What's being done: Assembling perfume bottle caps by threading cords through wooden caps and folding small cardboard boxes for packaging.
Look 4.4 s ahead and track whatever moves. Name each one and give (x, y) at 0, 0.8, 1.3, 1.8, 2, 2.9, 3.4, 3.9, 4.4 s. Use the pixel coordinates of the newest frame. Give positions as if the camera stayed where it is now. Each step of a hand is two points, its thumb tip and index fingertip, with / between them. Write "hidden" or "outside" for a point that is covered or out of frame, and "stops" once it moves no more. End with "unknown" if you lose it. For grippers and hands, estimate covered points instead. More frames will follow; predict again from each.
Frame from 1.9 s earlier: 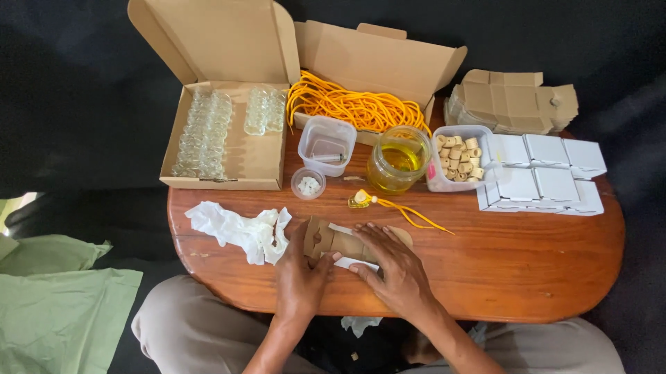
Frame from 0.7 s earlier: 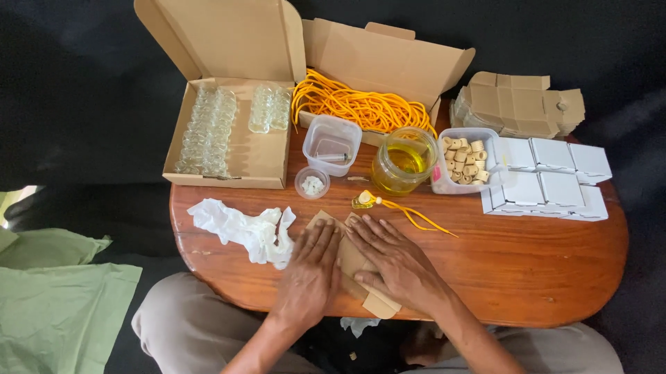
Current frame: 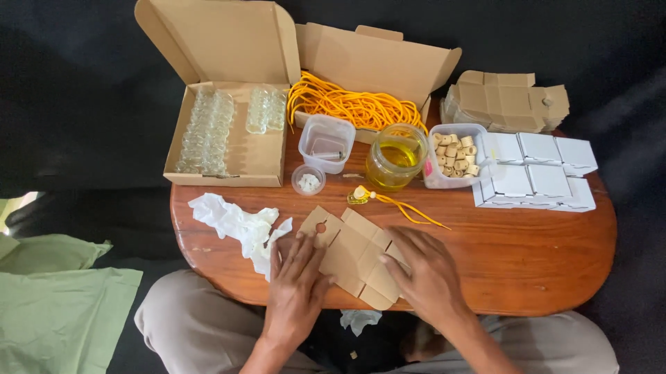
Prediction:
small folding cardboard box, white outside and brown inside: (352, 256) (352, 252) (354, 256) (353, 255) (353, 253) (385, 275) (386, 266) (385, 274) (385, 278)
left hand: (333, 275)/(324, 244) (338, 254)/(334, 245) (321, 241)/(330, 228) (337, 244)/(325, 223) (341, 245)/(321, 224) (367, 269)/(364, 239) (376, 248)/(378, 226) (380, 253)/(382, 236) (380, 254)/(375, 239)
right hand: (382, 256)/(387, 228) (346, 276)/(357, 229) (344, 282)/(361, 222) (348, 273)/(360, 221) (348, 277)/(360, 222) (413, 270)/(417, 251) (405, 249)/(404, 229) (417, 244)/(421, 233) (410, 245)/(408, 235)

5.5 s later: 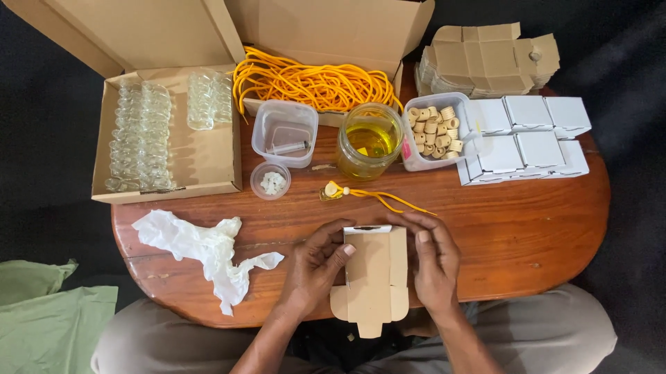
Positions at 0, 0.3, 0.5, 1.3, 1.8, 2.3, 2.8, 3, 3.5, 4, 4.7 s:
small folding cardboard box, white outside and brown inside: (369, 275) (371, 274) (370, 274) (355, 279) (348, 258) (361, 255) (363, 241) (358, 239) (356, 240) (355, 242) (368, 253)
left hand: (352, 249)/(353, 226) (351, 250)/(352, 226) (352, 250)/(355, 227) (335, 246)/(322, 263) (321, 248)/(321, 221) (319, 263)/(322, 231) (323, 262)/(319, 240) (326, 261)/(320, 235) (327, 259)/(318, 234) (324, 261)/(317, 234) (325, 245)/(333, 237)
right hand: (418, 233)/(406, 218) (404, 238)/(399, 232) (399, 239)/(395, 231) (365, 256)/(359, 228) (338, 307)/(336, 262) (368, 293)/(386, 246) (371, 275)/(375, 248) (369, 272)/(373, 230) (366, 275)/(358, 215) (371, 277)/(363, 227) (412, 253)/(426, 222)

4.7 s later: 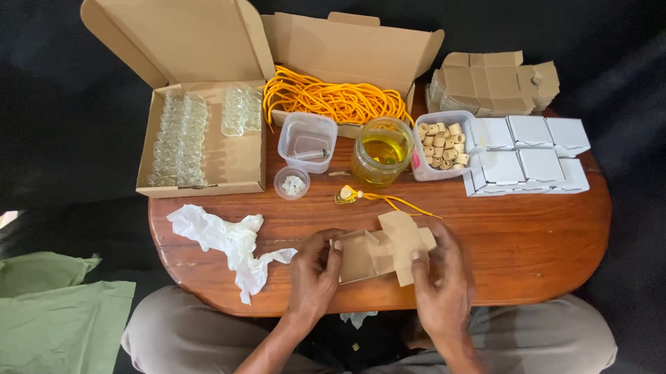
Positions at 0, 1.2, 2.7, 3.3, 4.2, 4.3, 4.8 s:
small folding cardboard box, white outside and brown inside: (377, 252) (358, 259) (356, 252) (357, 255) stops
left hand: (338, 243)/(345, 237) (328, 244)/(339, 233) (320, 241)/(330, 228) (332, 243)/(336, 229) stops
right hand: (417, 254)/(431, 226) (348, 257)/(347, 245) (366, 269)/(338, 254) (361, 271)/(340, 265) (378, 263)/(359, 258) (359, 271)/(349, 266) (381, 268)/(372, 266)

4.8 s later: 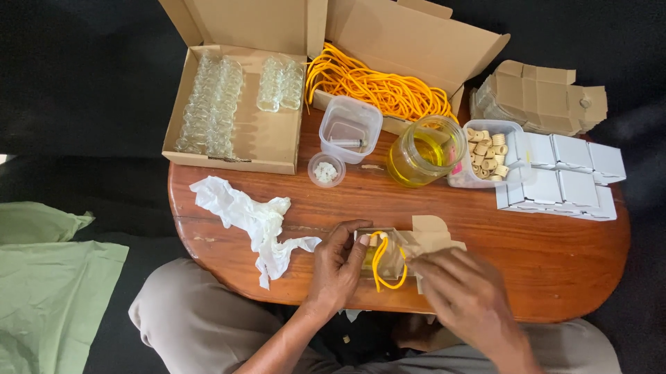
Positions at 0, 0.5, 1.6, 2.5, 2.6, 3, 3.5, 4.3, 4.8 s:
right hand: (420, 271)/(412, 268) (378, 280)/(392, 265) (373, 259)/(372, 262) (406, 282)/(403, 266) (401, 277)/(398, 268) (386, 249)/(393, 242) (393, 256)/(392, 234) (420, 255)/(415, 238) (415, 253)/(407, 244)

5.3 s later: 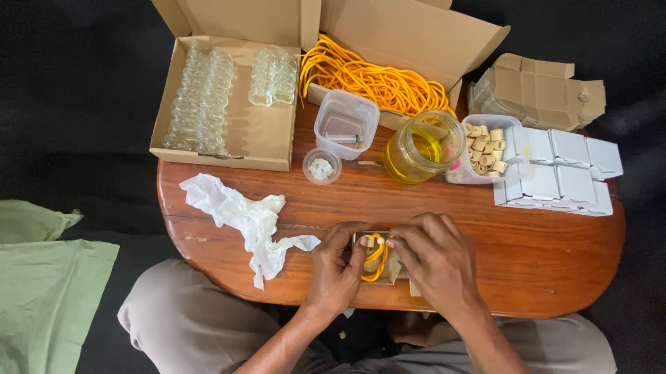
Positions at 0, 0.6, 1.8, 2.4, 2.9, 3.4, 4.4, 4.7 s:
small folding cardboard box, white outside and brown inside: (383, 259) (392, 254) (400, 245) (406, 244) (412, 243) (412, 246) (422, 245) (422, 246)
small filled perfume bottle with wooden cap and orange cord: (370, 256) (370, 252) (392, 242) (396, 241) (403, 242) stops
left hand: (362, 238)/(370, 227) (360, 236)/(368, 227) (379, 222)/(390, 215) (402, 250)/(395, 217) (408, 273)/(406, 218) (406, 275)/(408, 224) (405, 277)/(408, 229) (404, 276)/(408, 230)
right hand: (393, 239)/(392, 232) (450, 239)/(460, 209) (392, 298)/(406, 209) (389, 281)/(418, 218) (405, 289)/(422, 215) (411, 279)/(424, 217) (440, 280)/(440, 219) (440, 278)/(441, 219)

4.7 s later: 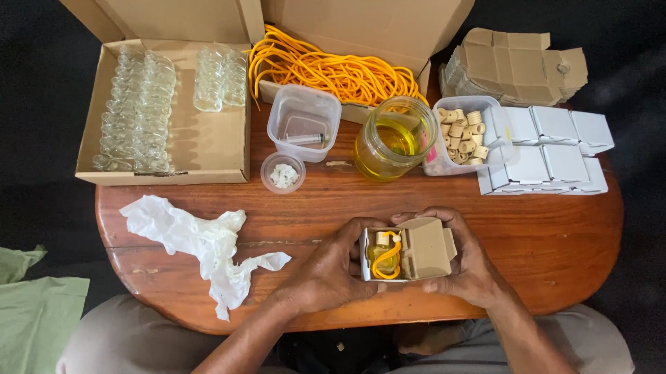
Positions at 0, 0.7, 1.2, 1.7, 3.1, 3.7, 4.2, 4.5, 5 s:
small folding cardboard box, white outside and brown inside: (403, 251) (400, 253) (401, 253) (400, 256) (396, 258) (388, 257) (384, 248) (381, 243) (383, 256)
left hand: (386, 288)/(387, 234) (390, 286)/(388, 231) (392, 288)/(387, 233) (387, 289)/(386, 232) (390, 289)/(387, 230) (396, 294)/(385, 230) (399, 284)/(374, 211) (402, 272)/(381, 218) (404, 280)/(390, 219)
right hand: (425, 288)/(421, 219) (413, 285)/(416, 217) (415, 285)/(419, 221) (413, 293)/(417, 223) (402, 291)/(409, 226) (390, 294)/(387, 224) (382, 293)/(387, 218) (375, 272)/(394, 218) (383, 280)/(398, 231)

